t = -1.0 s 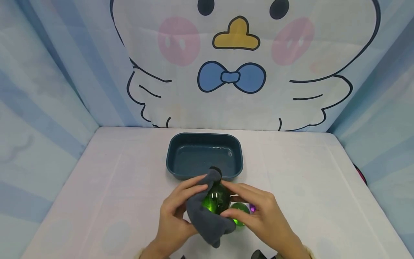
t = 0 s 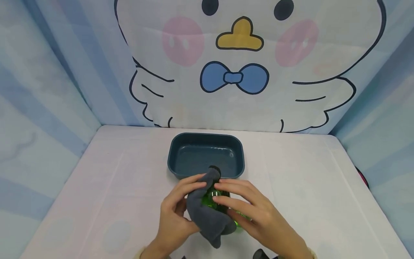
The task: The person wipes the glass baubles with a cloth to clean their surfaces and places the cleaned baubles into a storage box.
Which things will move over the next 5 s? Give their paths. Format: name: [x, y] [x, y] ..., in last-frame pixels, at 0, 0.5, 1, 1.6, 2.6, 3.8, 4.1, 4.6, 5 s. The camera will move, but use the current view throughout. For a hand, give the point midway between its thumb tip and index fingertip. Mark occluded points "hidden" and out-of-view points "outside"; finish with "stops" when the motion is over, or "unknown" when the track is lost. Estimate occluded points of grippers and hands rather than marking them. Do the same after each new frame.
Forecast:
left hand: [210, 198] [212, 200] [211, 198] [217, 202] [216, 201] [212, 198] [212, 197] [213, 199] [214, 200]
right hand: [221, 207] [225, 201] [224, 204] [226, 198] [225, 203] [223, 210] [223, 202] [226, 201] [223, 207]

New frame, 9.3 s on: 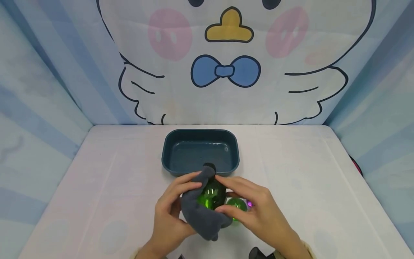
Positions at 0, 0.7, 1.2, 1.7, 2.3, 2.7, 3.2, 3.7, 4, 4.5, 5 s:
right hand: [217, 193] [216, 200] [217, 191] [216, 199] [218, 192] [216, 192] [215, 197] [217, 190] [217, 191] [216, 209] [217, 196]

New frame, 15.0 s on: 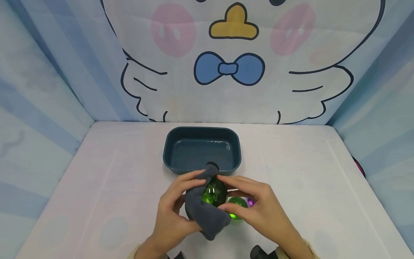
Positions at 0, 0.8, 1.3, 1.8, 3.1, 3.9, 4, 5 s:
right hand: [220, 191] [221, 199] [223, 197] [220, 201] [222, 193] [222, 194] [223, 192] [220, 201]

